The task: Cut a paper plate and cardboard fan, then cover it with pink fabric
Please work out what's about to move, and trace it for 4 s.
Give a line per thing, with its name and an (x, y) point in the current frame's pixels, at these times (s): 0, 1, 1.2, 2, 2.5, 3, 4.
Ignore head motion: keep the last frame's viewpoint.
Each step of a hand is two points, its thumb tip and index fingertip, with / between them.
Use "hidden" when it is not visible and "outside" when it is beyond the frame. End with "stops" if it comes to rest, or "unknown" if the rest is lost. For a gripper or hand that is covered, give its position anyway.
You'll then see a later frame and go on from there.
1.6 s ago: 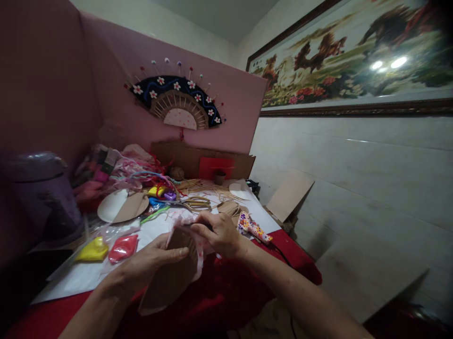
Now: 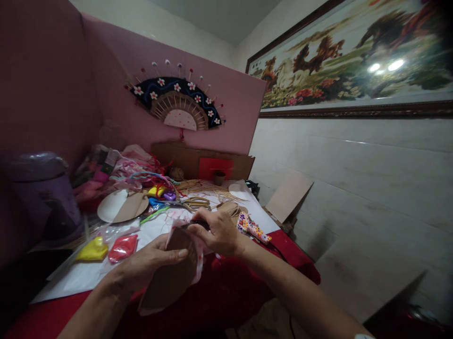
small black thread snips: (196, 224) (193, 225) (193, 225) (199, 227) (218, 222) (191, 215) (199, 225)
pink patterned fabric piece: (203, 247) hidden hidden (206, 245) (204, 236) (205, 242) (204, 238)
left hand: (188, 252)/(198, 245) (188, 254)/(197, 249) (188, 253)/(196, 246) (189, 252)/(196, 247) (182, 245)/(191, 236) (181, 251)/(194, 241) (186, 252)/(196, 243)
right hand: (187, 228)/(192, 224) (184, 227)/(188, 224) (184, 227)/(188, 225) (192, 228)/(195, 225) (206, 232)/(213, 226) (184, 221)/(184, 219) (203, 225)/(208, 237)

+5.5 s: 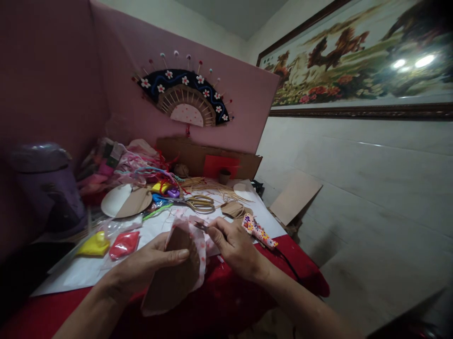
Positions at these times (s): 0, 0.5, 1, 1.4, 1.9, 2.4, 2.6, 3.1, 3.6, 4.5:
small black thread snips: (202, 227) (199, 229) (207, 225) (202, 225) (199, 223) (200, 229) (194, 230) (190, 226) stops
right hand: (208, 227)/(207, 238) (204, 230)/(204, 237) (212, 225)/(210, 233) (206, 225)/(211, 236) (202, 219)/(207, 235) (202, 226)/(208, 238) (197, 227)/(205, 238) (190, 225)/(197, 237) (192, 226)/(198, 237) (190, 225)/(194, 235)

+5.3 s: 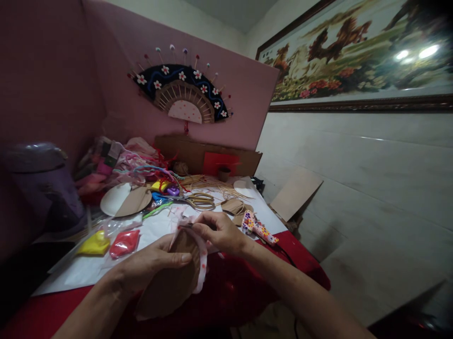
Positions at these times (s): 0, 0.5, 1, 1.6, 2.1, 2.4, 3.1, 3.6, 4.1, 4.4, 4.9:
fabric-covered cardboard semicircle: (173, 274) (174, 275) (174, 275) (173, 276) (173, 275) (173, 276) (174, 274) (169, 235) (171, 225) (173, 223) (156, 192)
small black thread snips: (188, 225) (187, 225) (186, 224) (181, 223) (183, 222) (181, 225) (196, 205) (203, 207) (199, 210) (201, 209) (207, 190)
pink patterned fabric piece: (212, 248) (212, 249) (212, 249) (213, 247) (213, 247) (213, 247) (210, 237) (190, 245) stops
left hand: (191, 258)/(202, 246) (192, 259)/(202, 249) (191, 260)/(201, 249) (193, 261)/(201, 253) (193, 260)/(201, 249) (192, 261)/(200, 250) (191, 259)/(199, 251) (173, 214)/(175, 208) (159, 208)/(163, 202) (172, 214)/(171, 207) (150, 184)/(145, 175)
right hand: (191, 227)/(194, 232) (191, 227)/(193, 231) (190, 226)/(194, 232) (184, 224)/(190, 231) (186, 221)/(191, 230) (185, 224)/(189, 231) (196, 202)/(196, 215) (184, 224)/(193, 214) (182, 225)/(185, 217) (184, 222)/(188, 217) (192, 196)/(194, 205)

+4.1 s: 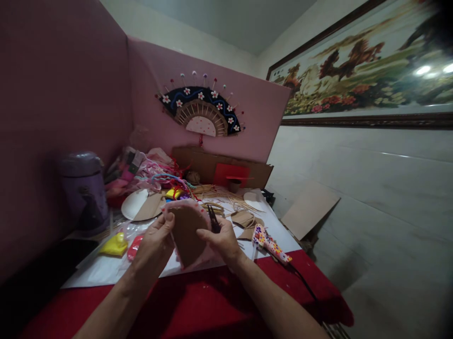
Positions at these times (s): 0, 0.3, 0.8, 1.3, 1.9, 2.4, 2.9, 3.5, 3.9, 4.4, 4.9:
fabric-covered cardboard semicircle: (187, 232) (188, 229) (176, 199) (193, 197) (200, 194) (193, 213) (194, 220) (196, 228) (196, 227) (191, 213) (192, 215)
small black thread snips: (213, 219) (215, 218) (222, 200) (220, 203) (231, 202) (225, 210) (228, 212) (225, 212) (228, 210) (219, 215) (215, 219)
left hand: (179, 214)/(181, 208) (189, 221)/(187, 214) (172, 192)/(168, 183) (192, 191)/(190, 187) (187, 202)/(184, 194) (176, 197)/(195, 195) (178, 197)/(190, 198) (191, 204)/(205, 214) (203, 225)/(207, 206) (194, 209)/(194, 191) (196, 211)/(197, 201)
right hand: (197, 232)/(199, 225) (199, 230)/(202, 225) (208, 205)/(209, 213) (205, 208)/(212, 214) (217, 205)/(219, 202) (213, 213)/(214, 210) (216, 214)/(215, 209) (214, 218)/(211, 210) (215, 212)/(214, 198) (207, 214)/(207, 218) (205, 217)/(210, 223)

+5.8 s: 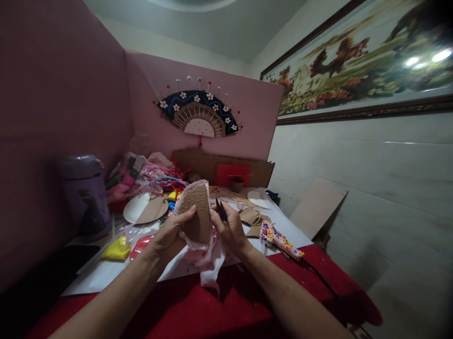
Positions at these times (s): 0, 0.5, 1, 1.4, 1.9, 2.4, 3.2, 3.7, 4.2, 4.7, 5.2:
fabric-covered cardboard semicircle: (194, 213) (195, 215) (195, 215) (183, 206) (203, 226) (208, 234) (205, 231) (188, 206) (186, 206) (187, 204) (179, 198)
small black thread snips: (222, 211) (213, 219) (228, 204) (218, 212) (236, 195) (238, 195) (238, 199) (214, 214) (214, 214) (214, 213) (219, 211)
left hand: (198, 209)/(200, 201) (200, 210)/(201, 202) (199, 209)/(199, 204) (184, 201)/(184, 196) (206, 218)/(209, 205) (213, 227)/(217, 211) (210, 220)/(214, 211) (192, 202)/(193, 196) (174, 189)/(184, 186) (183, 198)/(192, 190) (186, 199)/(186, 189)
right hand: (211, 211)/(211, 216) (213, 221)/(212, 220) (216, 203)/(216, 211) (201, 220)/(206, 215) (225, 196)/(226, 206) (221, 201)/(224, 205) (224, 198)/(222, 200) (200, 219)/(207, 225) (202, 220)/(208, 224) (203, 221)/(207, 222) (204, 215)/(206, 218)

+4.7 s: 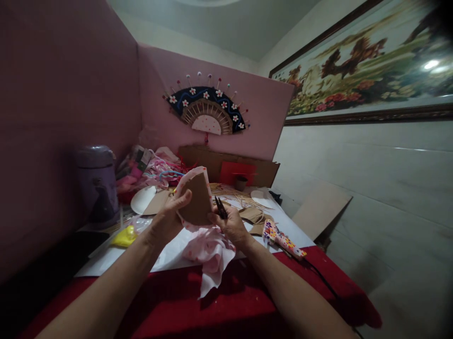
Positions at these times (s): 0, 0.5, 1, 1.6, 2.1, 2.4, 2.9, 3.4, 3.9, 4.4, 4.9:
fabric-covered cardboard semicircle: (195, 198) (187, 192) (181, 188) (190, 195) (193, 197) (199, 202) (199, 204) (199, 205) (198, 203) (197, 203) (202, 208)
small black thread snips: (220, 208) (225, 206) (218, 205) (219, 212) (222, 215) (224, 210) (221, 215) (225, 214) (225, 201) (227, 204) (231, 201)
left hand: (192, 191)/(200, 184) (193, 193)/(193, 183) (183, 189)/(185, 178) (196, 196)/(199, 187) (200, 199)/(201, 190) (205, 203)/(207, 195) (206, 204)/(206, 195) (205, 203)/(205, 196) (201, 202)/(202, 195) (203, 202)/(203, 194) (206, 206)/(207, 197)
right hand: (209, 215)/(213, 216) (211, 209)/(212, 213) (220, 201)/(214, 213) (212, 212)/(211, 213) (212, 213)/(213, 213) (215, 209)/(215, 211) (217, 217)/(215, 215) (216, 211)/(216, 213) (217, 202)/(220, 215) (213, 209)/(215, 214) (220, 200)/(221, 209)

